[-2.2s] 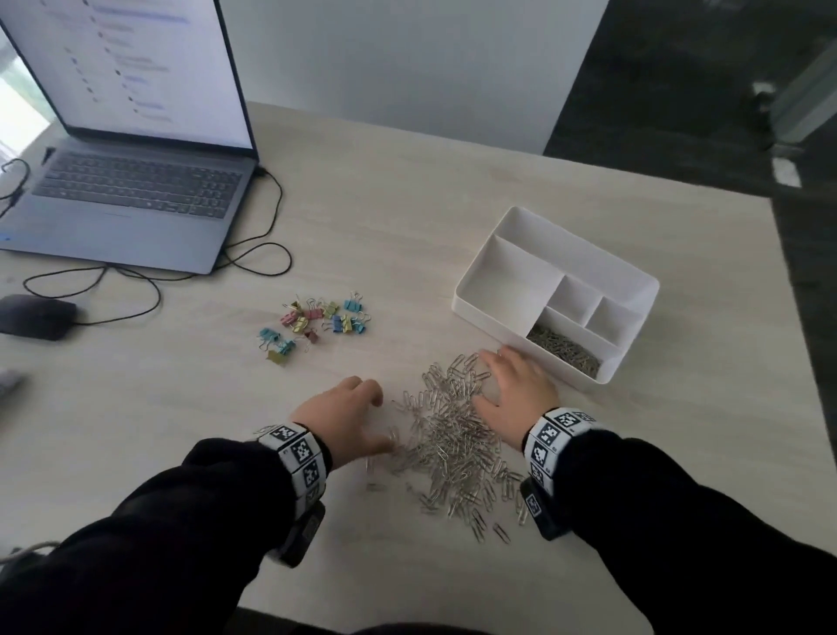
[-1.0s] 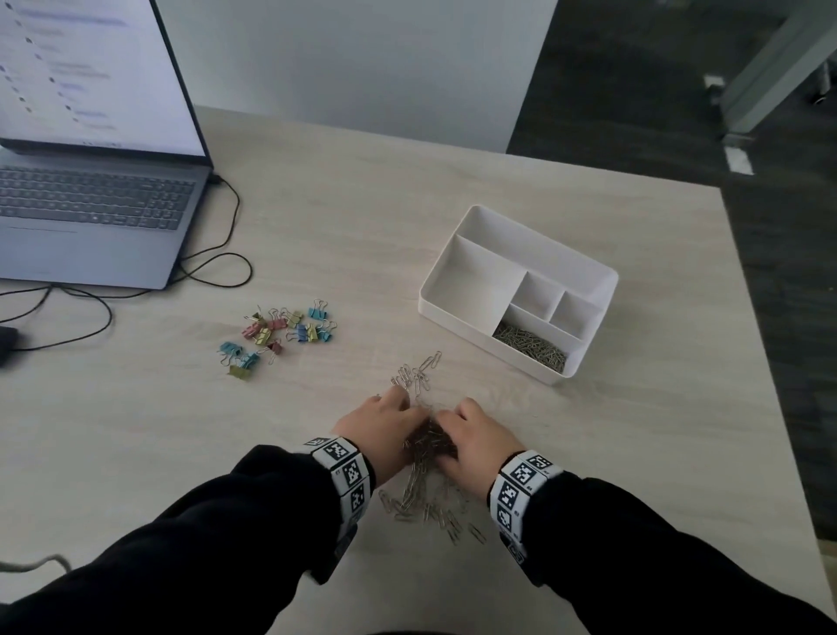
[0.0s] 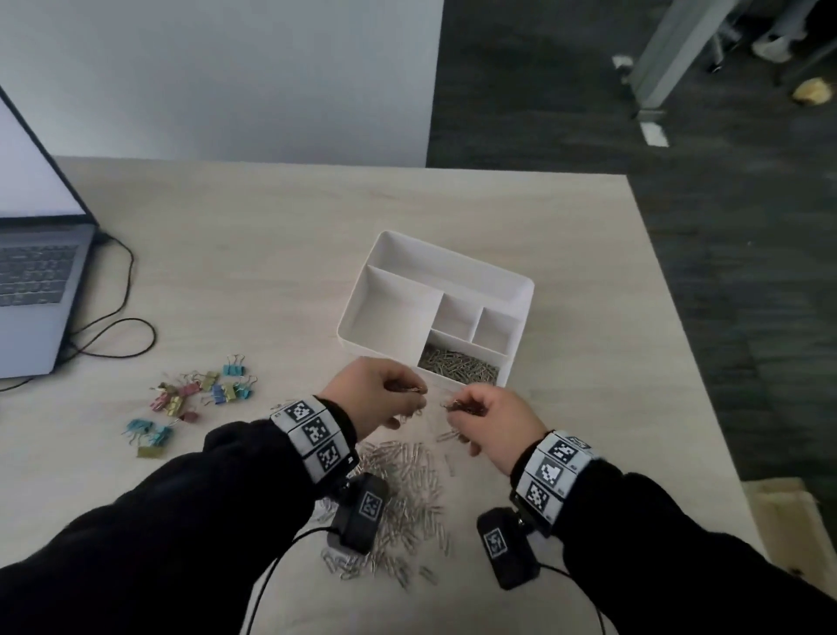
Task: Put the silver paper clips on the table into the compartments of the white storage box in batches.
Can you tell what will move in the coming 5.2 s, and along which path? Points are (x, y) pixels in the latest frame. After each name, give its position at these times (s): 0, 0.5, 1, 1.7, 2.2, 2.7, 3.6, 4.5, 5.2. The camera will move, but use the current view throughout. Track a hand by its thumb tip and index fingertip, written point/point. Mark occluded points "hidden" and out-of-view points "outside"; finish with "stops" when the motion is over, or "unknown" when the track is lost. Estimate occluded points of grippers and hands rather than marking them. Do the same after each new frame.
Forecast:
bunch of silver paper clips: (434, 401) (464, 353) (448, 362) hidden hidden hidden hidden hidden hidden
bunch of silver paper clips: hidden hidden hidden (393, 505) (375, 503) (381, 507) (377, 493) (393, 484) (450, 386)
left hand: (420, 403)/(422, 395) (456, 351)/(464, 345) (396, 363)/(403, 362) (374, 478)/(379, 406) (313, 490)/(297, 422) (360, 473)/(345, 402) (358, 576)/(330, 460) (355, 492)/(365, 477) (418, 403)/(418, 392)
right hand: (450, 417)/(448, 414) (472, 358)/(468, 359) (470, 375)/(462, 364) (432, 480)/(433, 438) (382, 454)/(378, 402) (404, 492)/(391, 447) (389, 529)/(401, 439) (426, 488)/(421, 477) (475, 390)/(474, 386)

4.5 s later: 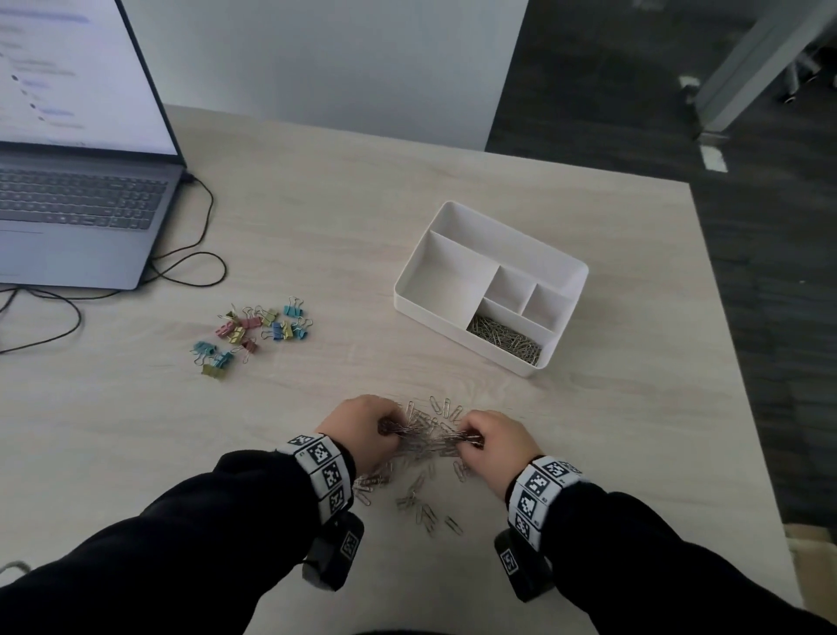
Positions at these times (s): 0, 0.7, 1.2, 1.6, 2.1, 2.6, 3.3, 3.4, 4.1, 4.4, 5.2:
bunch of silver paper clips: (430, 436) (501, 348) (517, 324) (514, 335) hidden hidden hidden hidden hidden hidden hidden
left hand: (395, 436)/(405, 425) (468, 359)/(469, 349) (509, 322)/(513, 315) (495, 326)/(504, 324) (361, 407)/(360, 365) (369, 487)/(358, 435) (377, 495)/(364, 473) (379, 492)/(371, 473) (425, 529)/(419, 407) (411, 481)/(393, 372) (409, 448)/(409, 422)
right hand: (462, 444)/(457, 434) (523, 356)/(524, 351) (532, 338)/(527, 332) (534, 348)/(526, 346) (475, 440)/(470, 404) (479, 475)/(482, 448) (414, 531)/(425, 510) (408, 500)/(411, 493) (439, 478)/(462, 397) (434, 490)/(457, 401) (425, 444)/(423, 428)

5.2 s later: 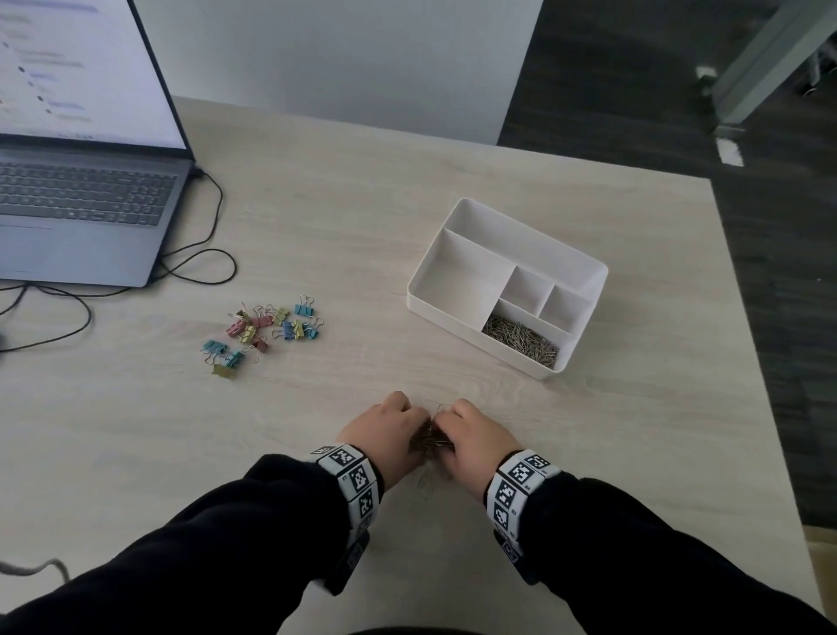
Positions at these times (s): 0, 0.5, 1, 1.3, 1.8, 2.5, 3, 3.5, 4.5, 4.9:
bunch of silver paper clips: (430, 437) (459, 430) (525, 325) (525, 330) (521, 337) hidden hidden hidden hidden hidden
left hand: (422, 451)/(422, 425) (448, 432)/(449, 426) (518, 327)/(519, 321) (515, 324)/(519, 314) (467, 361)/(471, 362) (399, 450)/(390, 392) (400, 466)/(413, 440) (432, 488)/(413, 391) (425, 466)/(426, 439) (439, 443)/(436, 441)
right hand: (438, 448)/(436, 431) (471, 443)/(468, 435) (542, 340)/(544, 336) (539, 342)/(536, 334) (514, 395)/(497, 377) (481, 429)/(468, 389) (488, 457)/(480, 419) (461, 487)/(468, 423) (440, 471)/(435, 442) (452, 451)/(446, 443)

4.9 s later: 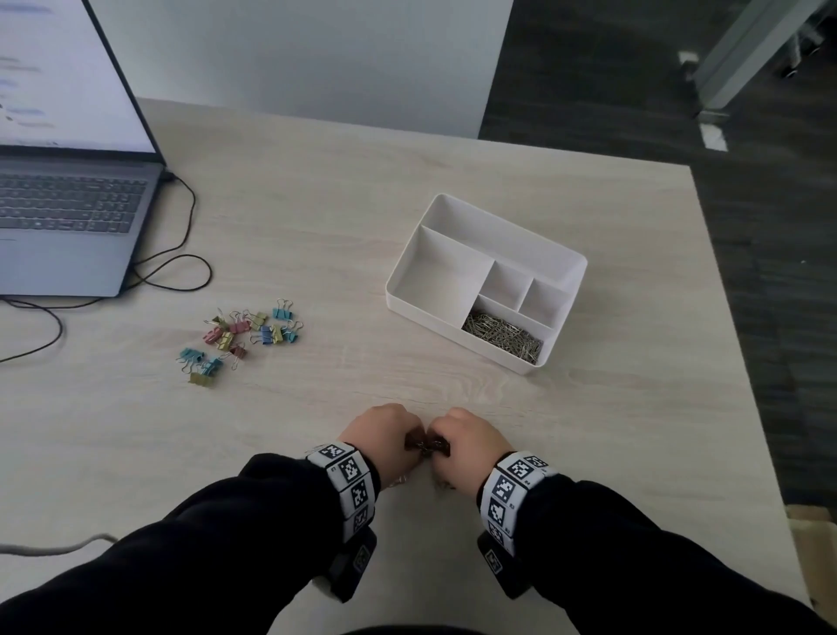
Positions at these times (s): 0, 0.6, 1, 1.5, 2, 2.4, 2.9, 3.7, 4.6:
bunch of silver paper clips: (428, 444) (497, 352) (508, 322) (502, 330) hidden hidden hidden hidden hidden
bunch of silver paper clips: hidden (444, 465) (444, 465) (444, 465) (430, 471) (422, 459) (427, 455) (454, 432) (505, 329)
left hand: (422, 443)/(420, 441) (490, 362)/(493, 353) (494, 319)/(500, 310) (438, 378)/(440, 379) (386, 483)/(369, 467) (401, 458)/(405, 452) (417, 485)/(427, 422) (428, 432)/(432, 428) (495, 324)/(499, 314)
right hand: (435, 451)/(430, 442) (504, 367)/(499, 358) (522, 334)/(517, 327) (505, 379)/(501, 376) (456, 494)/(456, 464) (449, 458)/(443, 452) (430, 480)/(429, 428) (468, 445)/(468, 438) (520, 340)/(516, 330)

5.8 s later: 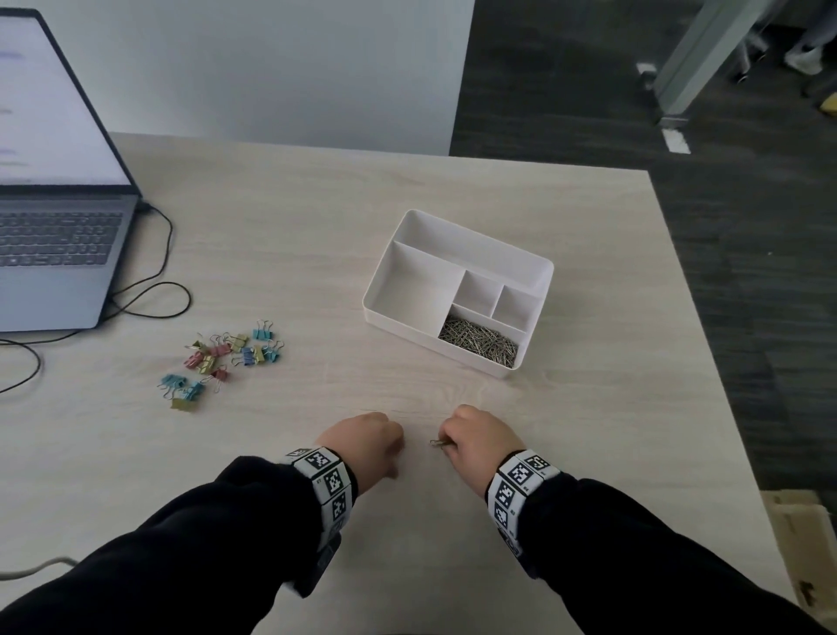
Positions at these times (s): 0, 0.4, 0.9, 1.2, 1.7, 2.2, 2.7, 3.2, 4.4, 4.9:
few silver paper clips: (439, 443) (453, 436) (468, 429) (461, 424) (461, 420) (499, 349) hidden hidden hidden hidden
left hand: (396, 468)/(393, 449) (397, 438)/(390, 437) (412, 441)/(393, 424) (405, 424)/(406, 419) (408, 431)/(403, 424) (411, 400)/(415, 401) (406, 400)/(415, 398) (404, 402)/(403, 397) (430, 408)/(425, 403) (466, 321)/(473, 319)
right hand: (445, 441)/(444, 440) (456, 435)/(455, 434) (465, 437)/(470, 421) (466, 427)/(464, 425) (472, 437)/(471, 432) (491, 360)/(490, 359) (474, 428)/(481, 419) (477, 439)/(479, 438) (491, 420)/(491, 418) (501, 337)/(496, 334)

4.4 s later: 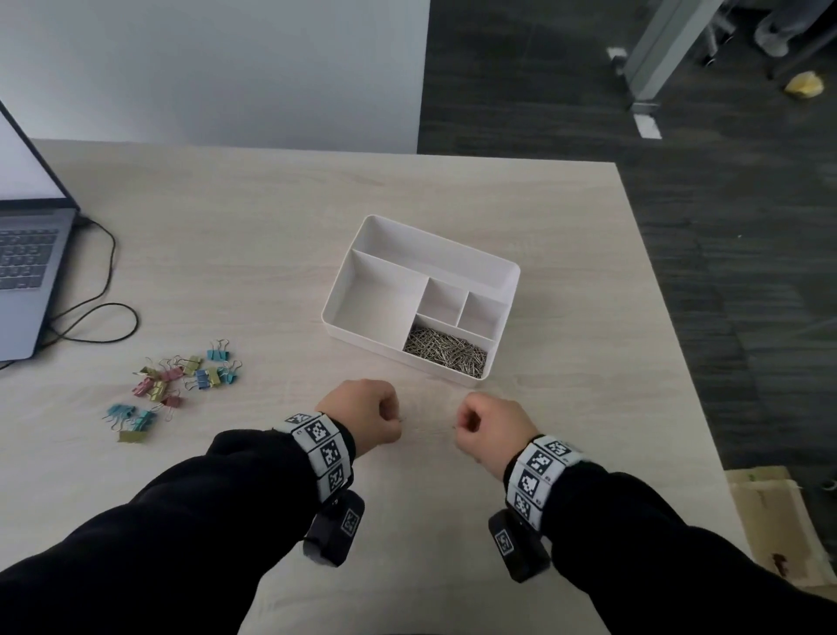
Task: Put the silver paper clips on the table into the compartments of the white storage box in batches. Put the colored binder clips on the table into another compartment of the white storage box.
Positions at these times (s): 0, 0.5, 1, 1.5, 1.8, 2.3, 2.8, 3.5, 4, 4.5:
white storage box: (421, 300) (421, 300) (422, 301) (404, 321) stops
bunch of colored binder clips: (174, 384) (174, 384) (174, 384) (174, 384) (174, 384) (207, 378) (223, 395) (291, 417) (375, 332) (371, 334)
left hand: (396, 426)/(390, 421) (429, 333)/(436, 331) (344, 322)/(325, 297) (330, 363)/(313, 349) (240, 368)/(235, 349) (162, 412)/(117, 355) (169, 410)/(177, 386) (250, 435)/(253, 410) (351, 335)/(353, 318) (342, 344)/(358, 332)
right hand: (460, 433)/(459, 432) (466, 349)/(461, 346) (480, 361)/(502, 323) (475, 351)/(488, 312) (350, 351)/(339, 337) (199, 402)/(199, 338) (201, 399)/(200, 383) (265, 445)/(267, 431) (360, 347)/(369, 342) (370, 349)/(366, 344)

